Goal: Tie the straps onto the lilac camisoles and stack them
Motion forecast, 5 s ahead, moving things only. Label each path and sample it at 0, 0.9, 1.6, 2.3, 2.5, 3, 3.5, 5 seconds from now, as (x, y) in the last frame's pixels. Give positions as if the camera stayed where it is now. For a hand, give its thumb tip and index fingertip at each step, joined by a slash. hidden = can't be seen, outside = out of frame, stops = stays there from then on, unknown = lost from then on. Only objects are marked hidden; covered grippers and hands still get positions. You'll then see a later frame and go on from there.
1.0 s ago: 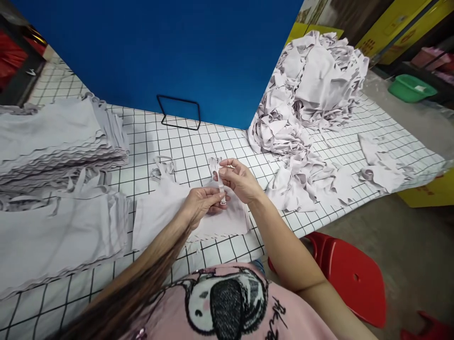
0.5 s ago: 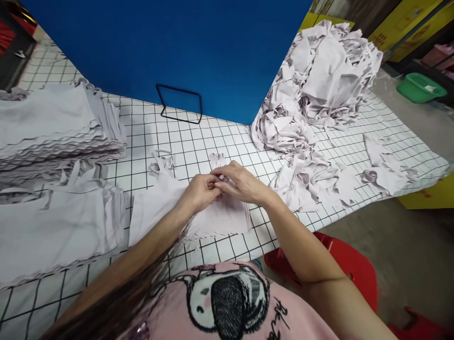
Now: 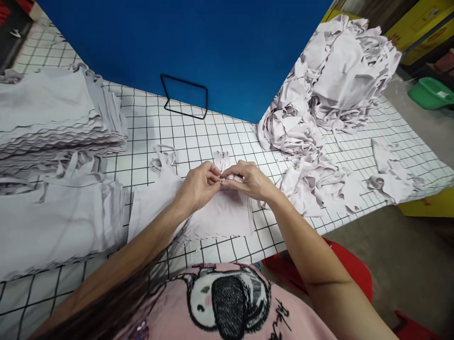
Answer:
small stack of lilac camisoles: (193, 212) (190, 213) (190, 214) (190, 214) (191, 210) (196, 210) (196, 214) (182, 221)
left hand: (225, 183)/(221, 177) (217, 196)/(213, 197) (217, 196)/(212, 199) (217, 196)/(215, 193) (219, 201)/(229, 191) (235, 219)/(241, 197) (187, 200)/(190, 183) (186, 201)/(190, 186)
right hand: (222, 185)/(221, 179) (218, 188)/(219, 192) (218, 193)/(218, 195) (229, 177)/(224, 184) (228, 157)/(223, 160) (226, 155)/(229, 154) (173, 154)/(181, 155) (180, 235)/(185, 244)

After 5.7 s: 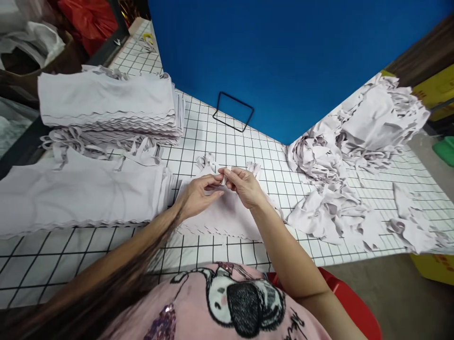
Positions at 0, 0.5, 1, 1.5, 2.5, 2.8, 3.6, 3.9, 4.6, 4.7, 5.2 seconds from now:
left hand: (224, 191)/(227, 184) (218, 184)/(217, 191) (211, 191)/(210, 185) (212, 190)/(209, 192) (212, 190)/(210, 194) (214, 190)/(210, 193) (220, 185)/(215, 185) (210, 179)/(208, 182) (221, 183)/(216, 185) (218, 184)/(215, 184) (211, 182)/(211, 177)
right hand: (224, 170)/(219, 173) (222, 174)/(216, 167) (219, 180)/(220, 184) (213, 184)/(213, 188) (215, 185)/(216, 191) (229, 175)/(228, 183) (232, 209)/(230, 200) (215, 218)/(212, 204) (217, 185)/(213, 183) (219, 183)/(218, 187) (214, 181)/(215, 184)

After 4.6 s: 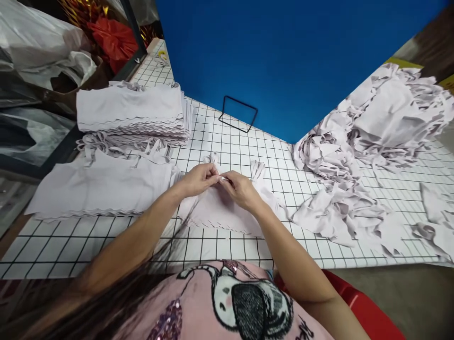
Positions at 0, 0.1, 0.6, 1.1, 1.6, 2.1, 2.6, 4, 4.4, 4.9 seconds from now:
left hand: (224, 178)/(220, 180) (221, 179)/(219, 179) (216, 178)/(215, 172) (216, 185)/(212, 187) (216, 185)/(211, 188) (217, 185)/(212, 189) (218, 186)/(211, 189) (217, 183)/(212, 189) (199, 191)/(198, 178) (201, 199)/(194, 196)
right hand: (220, 180)/(217, 179) (222, 179)/(221, 182) (217, 176)/(219, 179) (219, 179)/(219, 181) (219, 181)/(218, 183) (220, 181)/(219, 184) (219, 180)/(219, 183) (218, 178)/(222, 181) (266, 187)/(276, 183) (271, 213)/(277, 215)

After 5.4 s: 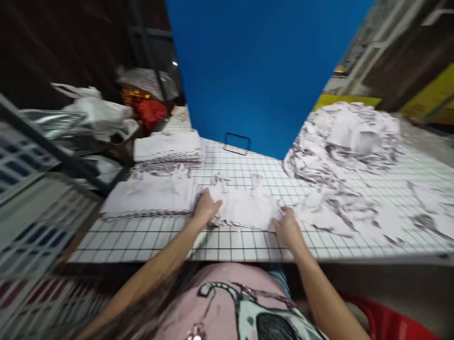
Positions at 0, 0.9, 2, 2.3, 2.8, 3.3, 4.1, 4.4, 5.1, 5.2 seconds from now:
small stack of lilac camisoles: (245, 208) (135, 185) (182, 182) stops
single lilac camisole: (318, 212) hidden (307, 205) (256, 214) (261, 206) (263, 209) (254, 192) (251, 205) stops
right hand: (272, 217)/(279, 208) (178, 178)/(179, 175) (274, 208)/(272, 209) (273, 203)/(271, 196) (289, 194)/(287, 193) (284, 196)/(284, 195) (299, 199)/(300, 201) (298, 218)/(298, 221) (288, 215)/(291, 221) (282, 207)/(284, 213)

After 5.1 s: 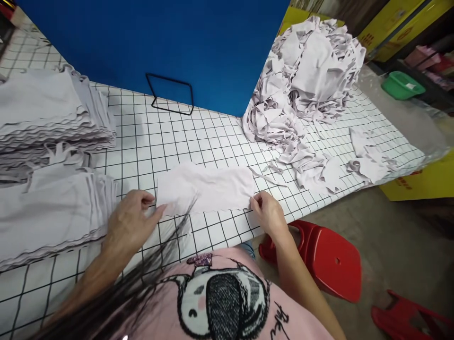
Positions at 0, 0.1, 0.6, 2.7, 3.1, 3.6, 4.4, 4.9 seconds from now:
single lilac camisole: (206, 189) (207, 188) (211, 148) (202, 195) (198, 197) (198, 194) (200, 196) (202, 194)
left hand: (174, 206)/(160, 203) (198, 208)/(188, 196) (222, 116)/(222, 121) (171, 208)/(176, 194) (234, 185)/(238, 174) (234, 186)/(237, 174) (242, 161)/(242, 170) (240, 163)/(241, 167)
right hand: (250, 198)/(254, 204) (242, 195)/(245, 202) (207, 188)/(224, 164) (253, 212)/(243, 205) (228, 161)/(232, 162) (247, 107)/(243, 113) (252, 154)/(229, 150) (238, 157)/(228, 151)

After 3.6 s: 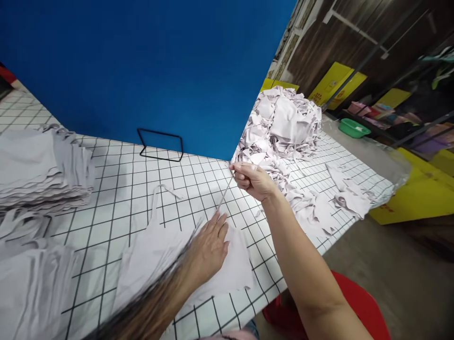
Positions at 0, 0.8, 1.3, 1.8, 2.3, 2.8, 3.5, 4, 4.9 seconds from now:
single lilac camisole: (184, 264) (187, 274) (189, 268) (189, 267) stops
left hand: (227, 241)/(230, 225) (235, 220)/(236, 227) (233, 221)/(234, 222) (230, 223)/(230, 229) (218, 231)/(226, 234) (217, 228)/(222, 233) (227, 232)/(225, 240) (219, 243)/(217, 236) (220, 241)/(217, 245)
right hand: (236, 165)/(232, 169) (245, 214)/(220, 209) (231, 214)/(219, 207) (225, 218)/(217, 213) (220, 227)/(217, 221) (225, 220)/(225, 214) (227, 218)/(224, 207) (223, 226)/(220, 230) (220, 238)/(221, 240)

